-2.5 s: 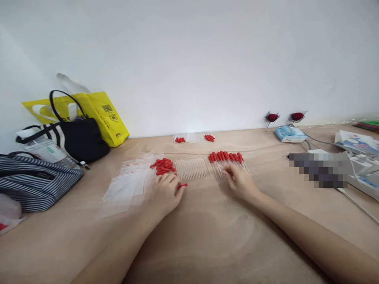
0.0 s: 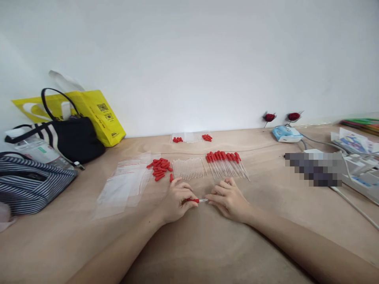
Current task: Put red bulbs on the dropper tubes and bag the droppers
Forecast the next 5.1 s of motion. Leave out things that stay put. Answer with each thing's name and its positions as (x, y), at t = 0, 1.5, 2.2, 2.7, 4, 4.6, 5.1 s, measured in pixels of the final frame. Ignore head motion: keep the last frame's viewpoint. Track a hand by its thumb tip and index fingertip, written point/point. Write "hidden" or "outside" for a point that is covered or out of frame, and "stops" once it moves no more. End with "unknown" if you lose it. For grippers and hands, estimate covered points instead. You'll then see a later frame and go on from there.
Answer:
red rubber bulb: (172, 178) (174, 180) (190, 190) (196, 191) (198, 200) (195, 196) (198, 191)
clear dropper tube: hidden hidden (214, 171) (208, 190) (208, 199) (207, 196) (210, 194)
left hand: (198, 202)/(197, 204) (175, 182)/(175, 178) (192, 192)/(194, 191) (196, 192)/(200, 192) (201, 200)/(202, 202) (200, 198)/(200, 196) (199, 199)/(197, 189)
right hand: (210, 202)/(205, 200) (207, 164)/(208, 167) (216, 170)/(214, 172) (217, 194)/(208, 192) (211, 198)/(209, 202) (210, 197)/(206, 198) (213, 194)/(213, 194)

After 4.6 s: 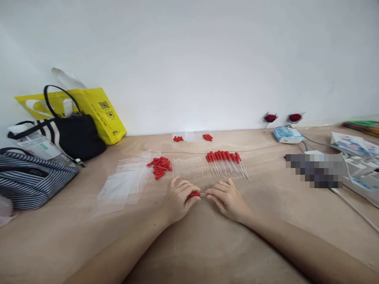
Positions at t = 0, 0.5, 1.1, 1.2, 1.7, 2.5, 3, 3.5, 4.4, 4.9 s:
red rubber bulb: (195, 195) (197, 190) (240, 162) (240, 162) (239, 159) (239, 159) (239, 159) (239, 159) (239, 159) hidden
clear dropper tube: (207, 195) (210, 193) (229, 182) (232, 180) (246, 172) stops
red rubber bulb: hidden hidden hidden hidden (159, 175) (189, 191) (195, 189) (192, 189) (196, 198) (194, 195)
clear dropper tube: hidden hidden hidden hidden hidden (208, 168) (209, 189) (205, 190) (207, 197) (205, 196)
left hand: (199, 196)/(199, 194) (198, 198)/(197, 188) (188, 190)/(188, 186) (186, 189)/(186, 186) (159, 178)/(159, 177) (190, 193)/(190, 192) (196, 191)/(200, 188) (197, 189)/(198, 189) (200, 199)/(201, 201) (197, 196)/(199, 199)
right hand: (209, 196)/(206, 197) (213, 193)/(212, 193) (235, 162)/(237, 165) (235, 162)/(237, 164) (207, 166)/(209, 169) (209, 166)/(210, 169) (217, 191)/(211, 190) (211, 196)/(204, 193) (211, 197)/(207, 200) (211, 198)/(206, 198)

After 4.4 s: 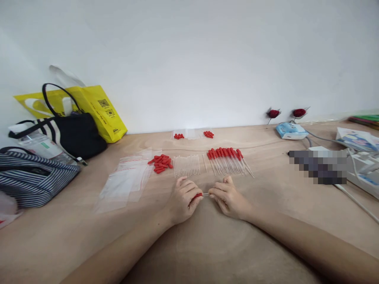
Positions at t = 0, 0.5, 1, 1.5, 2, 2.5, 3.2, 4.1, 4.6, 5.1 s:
red rubber bulb: (197, 196) (195, 193) (208, 157) (204, 156) stops
clear dropper tube: (208, 195) (206, 194) (213, 168) (212, 168) stops
red rubber bulb: hidden hidden hidden hidden (157, 170) (182, 179) (196, 187) (196, 192) (197, 195) (198, 194)
clear dropper tube: hidden hidden hidden hidden hidden (212, 167) (211, 187) (209, 192) stops
left hand: (202, 196)/(202, 198) (198, 194)/(200, 196) (169, 174)/(168, 168) (163, 172)/(163, 169) (160, 171)/(158, 171) (180, 180)/(180, 181) (197, 188)/(199, 188) (199, 191)/(200, 194) stops
right hand: (213, 195)/(208, 197) (212, 196)/(207, 195) (214, 168)/(212, 165) (208, 163)/(208, 165) (204, 162)/(206, 163) (212, 166)/(212, 168) (219, 189)/(217, 192) (217, 193)/(210, 195) (215, 194)/(211, 196) (212, 194)/(209, 196)

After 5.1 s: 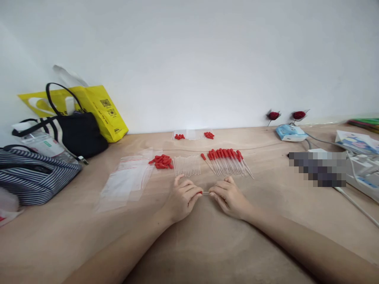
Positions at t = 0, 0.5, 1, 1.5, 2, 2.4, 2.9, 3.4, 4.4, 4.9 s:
red rubber bulb: (198, 193) (197, 193) (207, 159) (206, 157) stops
clear dropper tube: (207, 193) (209, 194) (213, 167) hidden hidden hidden (213, 167) stops
red rubber bulb: hidden (184, 194) (182, 187) (183, 186) (183, 186) (185, 185) (197, 189) (190, 188) (198, 196) (194, 193)
clear dropper tube: hidden hidden hidden hidden hidden (207, 164) (207, 188) (204, 190) (207, 197) (206, 193)
left hand: (200, 194)/(203, 195) (198, 202)/(200, 186) (189, 190)/(183, 186) (184, 188)/(186, 187) (185, 187)/(187, 187) (187, 187)/(188, 187) (196, 190)/(200, 189) (197, 187)/(198, 188) (201, 197)/(202, 200) (197, 194)/(198, 197)
right hand: (212, 194)/(209, 197) (213, 194)/(210, 194) (214, 169)/(212, 166) (209, 162)/(209, 163) (199, 162)/(202, 165) (208, 165)/(209, 166) (214, 191)/(208, 189) (211, 196)/(205, 193) (211, 196)/(209, 199) (211, 195)/(208, 194)

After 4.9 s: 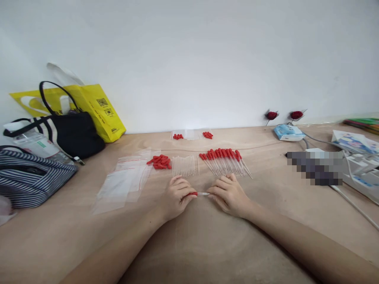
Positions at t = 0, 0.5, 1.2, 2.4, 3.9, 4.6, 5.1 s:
red rubber bulb: (193, 194) (205, 157) (205, 156) hidden hidden hidden hidden
clear dropper tube: (205, 194) (211, 165) hidden hidden hidden hidden hidden
red rubber bulb: hidden hidden hidden (162, 168) (195, 187) (194, 191) (197, 197)
clear dropper tube: hidden hidden hidden (219, 178) (207, 187) (205, 192) (206, 196)
left hand: (196, 194)/(197, 197) (180, 179)/(178, 170) (178, 178)/(176, 172) (161, 170)/(163, 169) (195, 188)/(198, 186) (197, 191)/(199, 191) (200, 197)/(202, 199)
right hand: (210, 196)/(207, 194) (213, 166)/(213, 164) (206, 161)/(210, 161) (224, 182)/(220, 180) (214, 189)/(213, 191) (212, 194)/(209, 196) (212, 195)/(208, 198)

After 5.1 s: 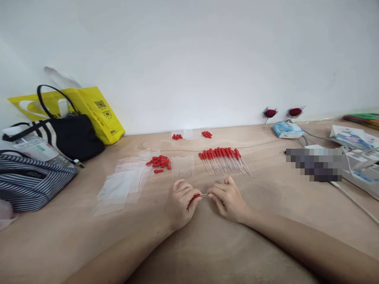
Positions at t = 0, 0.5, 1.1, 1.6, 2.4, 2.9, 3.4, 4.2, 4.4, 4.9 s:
red rubber bulb: (196, 196) (197, 194) (201, 157) (196, 157) stops
clear dropper tube: (205, 196) (205, 194) (207, 165) hidden hidden (201, 168) stops
red rubber bulb: (158, 171) (158, 171) (159, 171) (159, 171) (179, 177) (191, 186) (191, 189) (195, 196) stops
clear dropper tube: hidden hidden hidden hidden hidden (216, 175) (205, 187) (206, 194) stops
left hand: (199, 197)/(201, 198) (197, 193)/(201, 195) (171, 175)/(170, 168) (163, 173)/(162, 169) (178, 179)/(180, 179) (192, 187)/(195, 187) (196, 188)/(198, 188) (199, 196)/(201, 198) (200, 197)/(202, 199) (200, 196)/(203, 193)
right hand: (211, 194)/(208, 198) (209, 193)/(206, 198) (207, 164)/(207, 163) (201, 163)/(202, 164) (193, 163)/(196, 166) (222, 181)/(214, 176) (212, 192)/(207, 190) (212, 194)/(209, 196) stops

